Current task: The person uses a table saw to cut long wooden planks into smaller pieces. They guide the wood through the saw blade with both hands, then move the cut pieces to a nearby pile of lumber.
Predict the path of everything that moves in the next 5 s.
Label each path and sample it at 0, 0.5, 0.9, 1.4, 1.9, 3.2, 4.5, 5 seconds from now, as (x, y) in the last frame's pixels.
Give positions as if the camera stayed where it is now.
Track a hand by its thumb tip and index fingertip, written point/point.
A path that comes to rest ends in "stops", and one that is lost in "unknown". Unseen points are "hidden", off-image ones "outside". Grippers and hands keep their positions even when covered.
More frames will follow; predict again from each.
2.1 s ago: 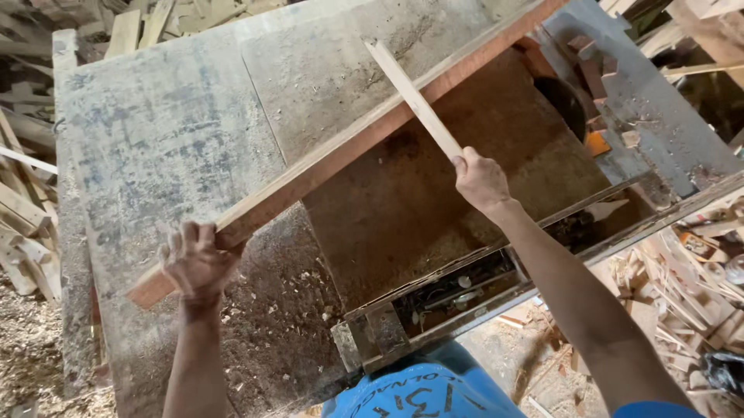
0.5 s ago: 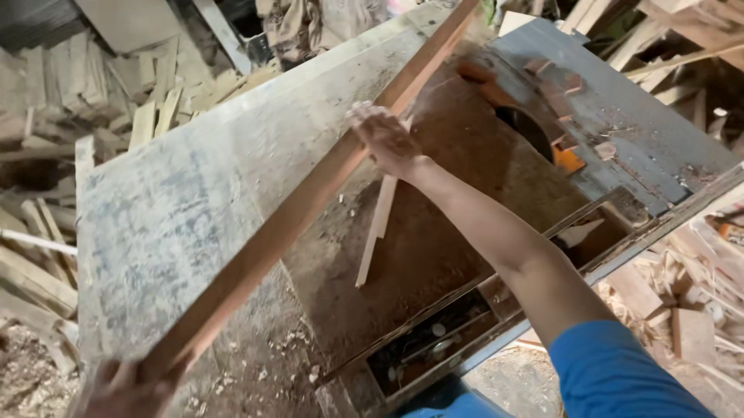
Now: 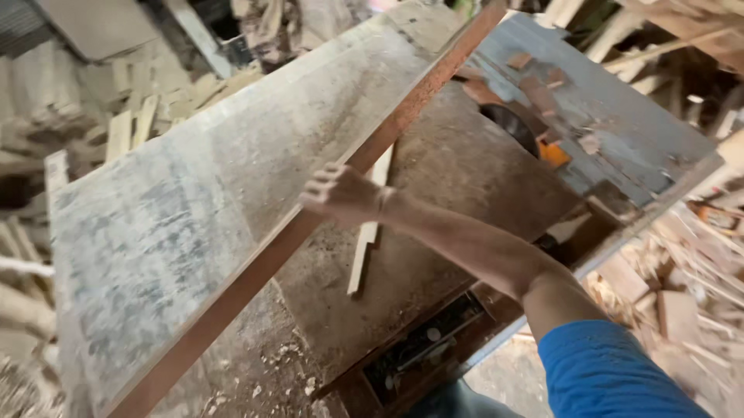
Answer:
long reddish-brown wooden plank: (305, 218) (351, 309) (356, 311) (323, 320) (315, 317) (344, 335) (528, 322) (290, 389)
right hand: (312, 217)/(314, 212) (393, 295)/(379, 288) (411, 292)/(393, 274) (394, 302)/(390, 289) (365, 283)/(379, 271) (361, 309)/(379, 286) (596, 323)/(626, 319) (341, 341)/(351, 315)

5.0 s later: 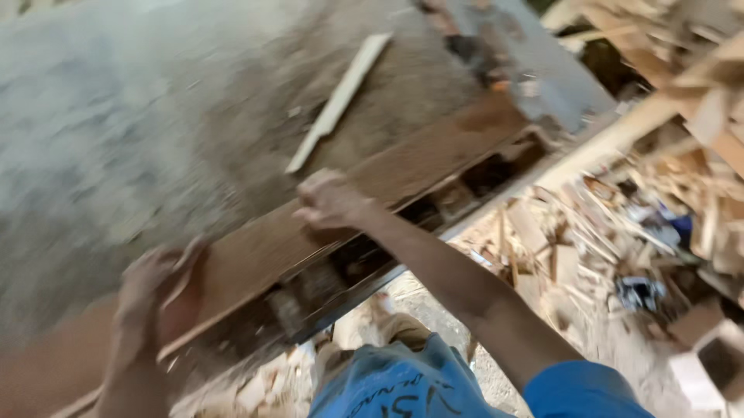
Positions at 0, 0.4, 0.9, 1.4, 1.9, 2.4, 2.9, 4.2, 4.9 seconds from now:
long reddish-brown wooden plank: (238, 261) (312, 219) (377, 183) (367, 170) (344, 162) (325, 150) (317, 137) (319, 171) (310, 220)
sliding saw sled with wooden box fence: (325, 134) (325, 134) (350, 111) (347, 95) (335, 86) (326, 78) (324, 65) (338, 81) (364, 99)
left hand: (210, 237)/(199, 261) (299, 216)/(261, 202) (449, 195)/(407, 141) (433, 194)/(395, 140) (420, 178)/(385, 128) (409, 166)/(377, 115) (407, 150)/(374, 102) (429, 166)/(393, 122) (441, 185)/(412, 129)
right hand: (295, 220)/(306, 201) (397, 190)/(396, 165) (448, 178)/(452, 158) (447, 170)/(442, 139) (433, 158)/(431, 125) (423, 146)/(424, 113) (415, 135)/(416, 105) (431, 147)/(439, 134) (457, 157)/(467, 152)

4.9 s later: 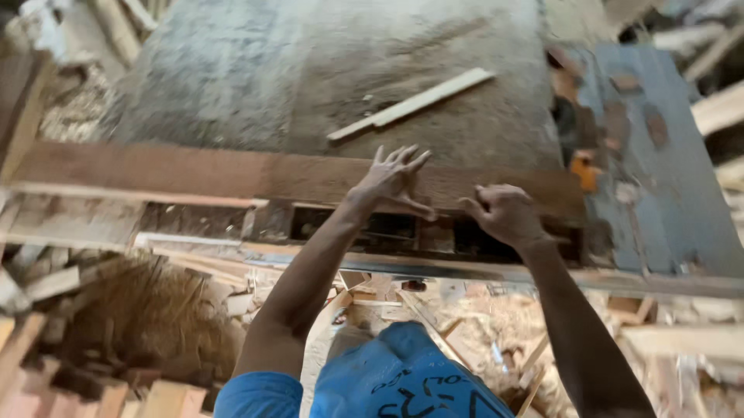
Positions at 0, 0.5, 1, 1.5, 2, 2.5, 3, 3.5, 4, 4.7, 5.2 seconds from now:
long reddish-brown wooden plank: (296, 178) (292, 182) (258, 177) (293, 140) (249, 86) (258, 193) (264, 126) (364, 194) (368, 221) (372, 223) (362, 220)
sliding saw sled with wooden box fence: (418, 116) (414, 121) (414, 121) (414, 121) (414, 121) (414, 121) (420, 150) (418, 160) (416, 148) stops
left hand: (424, 220)/(431, 158) (212, 193)/(212, 195) (199, 181)/(221, 179) (164, 138)/(197, 138) (106, 70)/(159, 27) (189, 204)/(224, 205) (194, 193)/(186, 190) (380, 189)/(350, 181) (391, 197)/(386, 179) (406, 225)/(376, 217) (444, 246)/(418, 209)
right hand: (463, 209)/(483, 212) (414, 195)/(432, 170) (408, 190)/(431, 179) (418, 154)/(452, 134) (425, 229)/(436, 224) (387, 303)/(401, 286) (394, 221)/(417, 229) (425, 264)/(449, 234) (620, 277)/(607, 250) (671, 281)/(647, 274) (626, 270)/(592, 270)

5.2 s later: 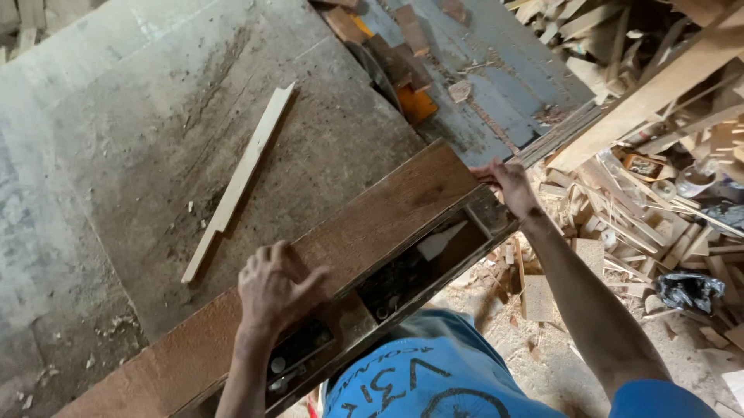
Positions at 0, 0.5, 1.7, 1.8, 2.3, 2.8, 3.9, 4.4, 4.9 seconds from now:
long reddish-brown wooden plank: (244, 316) (242, 318) (189, 321) (188, 325) (184, 311) (168, 287) (165, 261) (165, 254) (164, 249)
sliding saw sled with wooden box fence: (244, 197) (244, 197) (225, 186) (227, 189) (221, 176) (210, 159) (199, 144) (196, 140) (193, 136)
left hand: (333, 280)/(289, 256) (365, 305)/(321, 235) (353, 264)/(307, 212) (353, 265)/(307, 212) (334, 254)/(299, 201) (321, 235)/(287, 183) (312, 214)/(279, 166) (308, 209)/(276, 161) (304, 202)/(272, 156)
right hand: (494, 164)/(473, 178) (494, 167)/(467, 177) (352, 270)/(360, 229) (352, 268)/(361, 228) (352, 233)/(351, 214) (339, 216)/(336, 196) (326, 197)/(322, 178) (322, 189)/(318, 171) (320, 184)/(316, 167)

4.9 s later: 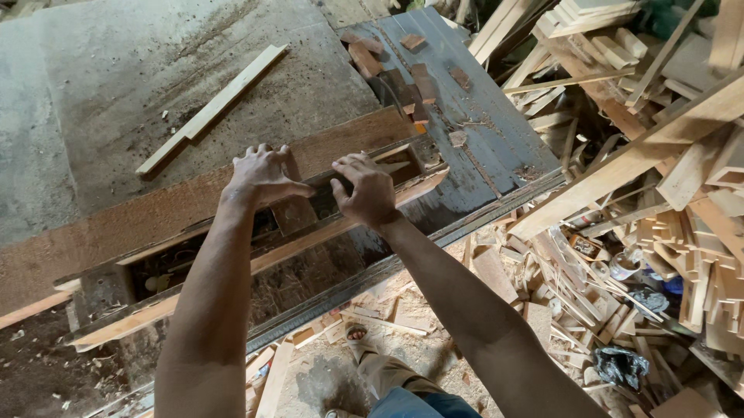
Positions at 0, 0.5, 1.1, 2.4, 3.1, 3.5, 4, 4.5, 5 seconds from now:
long reddish-brown wooden plank: (163, 216) (162, 211) (162, 207) (160, 196) (152, 183) (149, 186) (150, 274) (165, 268) (191, 261)
sliding saw sled with wooden box fence: (215, 122) (214, 118) (212, 114) (209, 106) (210, 93) (215, 96) (244, 150) (235, 153) (235, 153)
left hand: (313, 201)/(288, 156) (311, 198)/(287, 154) (310, 195)/(285, 151) (306, 187)/(282, 143) (297, 174)/(277, 128) (298, 179)/(277, 132) (342, 242)/(309, 191) (173, 238)/(155, 230) (55, 289)/(61, 300)
right hand: (333, 186)/(333, 170) (332, 183)/(331, 167) (330, 179)/(329, 162) (328, 169)/(327, 155) (318, 158)/(319, 141) (314, 166)/(320, 147) (353, 234)/(359, 214) (246, 224)/(260, 203) (244, 246)/(252, 217)

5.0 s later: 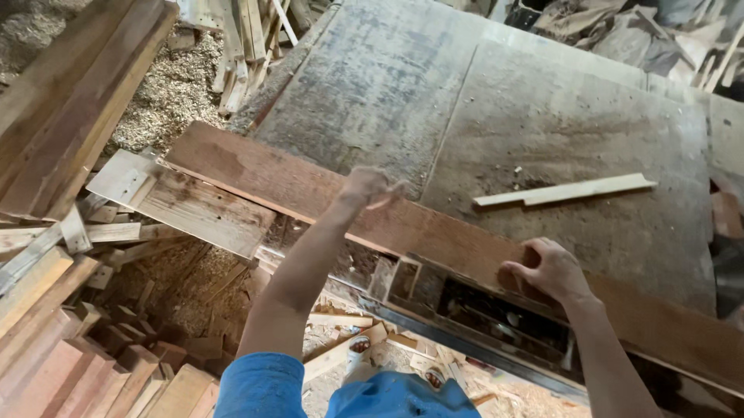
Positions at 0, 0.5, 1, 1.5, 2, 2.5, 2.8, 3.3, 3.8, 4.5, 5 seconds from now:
long reddish-brown wooden plank: (430, 235) (435, 226) (393, 242) (342, 393) outside outside outside outside stops
left hand: (391, 196)/(382, 203) (411, 185)/(388, 190) (324, 262)/(297, 255) outside outside outside outside outside outside outside outside
right hand: (508, 271)/(525, 254) (537, 277)/(573, 267) (537, 299)/(582, 279) (446, 416)/(467, 379) outside outside outside outside outside (199, 377)/(201, 367) (140, 332)/(141, 321)

